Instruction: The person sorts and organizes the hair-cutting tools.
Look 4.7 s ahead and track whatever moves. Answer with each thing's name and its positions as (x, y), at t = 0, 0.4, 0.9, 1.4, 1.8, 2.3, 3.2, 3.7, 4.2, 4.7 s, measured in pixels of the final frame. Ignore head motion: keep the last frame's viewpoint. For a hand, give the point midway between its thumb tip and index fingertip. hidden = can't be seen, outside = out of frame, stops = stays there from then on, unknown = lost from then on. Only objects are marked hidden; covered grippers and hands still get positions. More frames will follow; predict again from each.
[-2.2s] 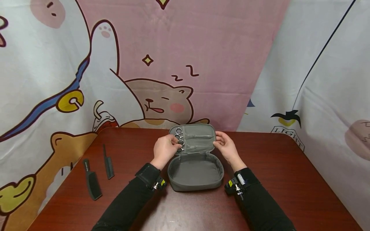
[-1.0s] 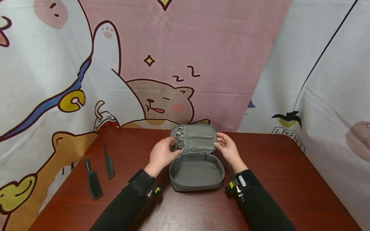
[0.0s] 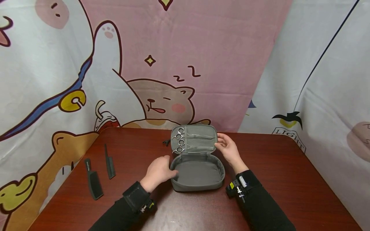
left hand: (175, 170) (173, 170) (173, 168) (172, 168) (172, 168) (173, 169) (173, 163) (158, 157) (138, 156) (112, 159)
right hand: (218, 139) (218, 140) (218, 142) (218, 144) (218, 147) (218, 147) (220, 148) (218, 151) (215, 156) (212, 160)

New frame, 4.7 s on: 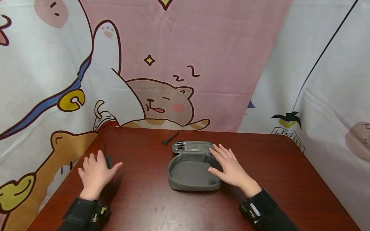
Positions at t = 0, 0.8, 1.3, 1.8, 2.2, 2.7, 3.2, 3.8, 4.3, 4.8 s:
wide black comb: (92, 180) (92, 180) (92, 179) (92, 178) (91, 174) (108, 164) (130, 160) (152, 157) (169, 158) (179, 157)
left hand: (111, 159) (88, 173) unknown
right hand: (211, 160) (208, 164) (206, 165) (206, 165) (205, 164) (203, 160) (199, 155) (193, 153) (192, 150) (194, 146)

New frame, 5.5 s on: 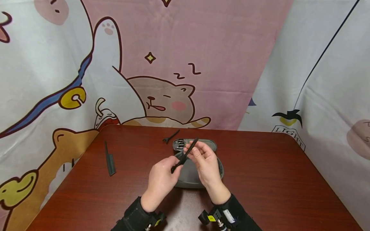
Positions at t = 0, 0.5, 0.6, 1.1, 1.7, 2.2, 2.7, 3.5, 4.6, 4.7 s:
wide black comb: (183, 158) (184, 159) (184, 159) (187, 158) (194, 153) (195, 155) (197, 158) (198, 164) (195, 169) (195, 169)
left hand: (183, 166) (184, 167) (185, 167) (184, 163) (179, 167) (174, 166) (170, 160) (173, 163) stops
right hand: (193, 145) (193, 147) (193, 148) (198, 145) (203, 140) (196, 146) (193, 151) (188, 158) (183, 167) (182, 167)

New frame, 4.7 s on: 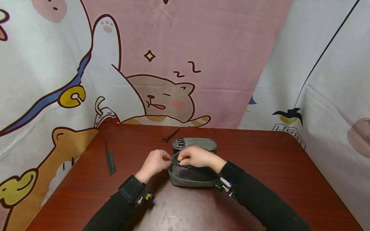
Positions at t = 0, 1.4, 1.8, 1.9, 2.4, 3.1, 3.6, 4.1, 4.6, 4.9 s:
wide black comb: (195, 168) (193, 172) (193, 173) (193, 173) (193, 173) (191, 174) (191, 175) (196, 174) stops
left hand: (172, 163) (172, 163) (172, 163) (172, 163) (172, 163) (171, 163) (171, 163) (171, 162) (168, 158) (163, 155)
right hand: (182, 166) (179, 170) (178, 171) (178, 171) (179, 173) (179, 174) (179, 173) (177, 171) (178, 163) (181, 161)

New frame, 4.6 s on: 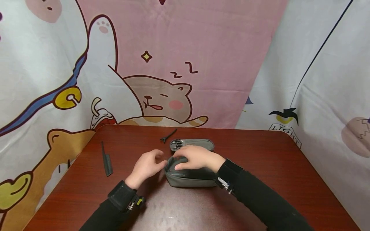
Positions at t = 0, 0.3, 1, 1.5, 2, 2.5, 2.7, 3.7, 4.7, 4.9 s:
thin black tail comb: (106, 160) (106, 160) (106, 160) (106, 160) (106, 160) (106, 159) (106, 159) (107, 158) (134, 136) (143, 135)
left hand: (166, 159) (161, 156) (139, 149) (124, 147) (113, 152) (106, 160) (107, 162) (107, 164) (131, 147) (139, 147)
right hand: (176, 164) (179, 162) (195, 157) (206, 154) (214, 151) (220, 147) (222, 146) (222, 149) (216, 142) (213, 140)

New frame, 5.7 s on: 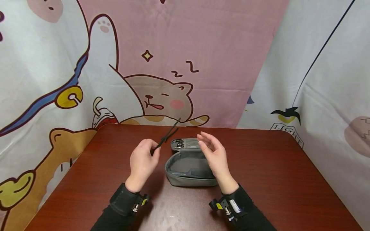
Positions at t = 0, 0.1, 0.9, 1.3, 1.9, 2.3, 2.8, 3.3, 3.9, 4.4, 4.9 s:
thin black tail comb: (164, 139) (167, 139) (185, 147) (187, 147) (189, 147) (190, 147) (200, 142) (199, 144) (199, 153) (196, 158) (194, 160)
left hand: (160, 148) (163, 149) (178, 154) (180, 155) (184, 154) (179, 151) (172, 151) (168, 156) (168, 161) (170, 163) (170, 164)
right hand: (202, 138) (201, 138) (197, 137) (198, 138) (200, 137) (206, 133) (210, 132) (202, 136) (192, 145) (188, 153) (186, 158)

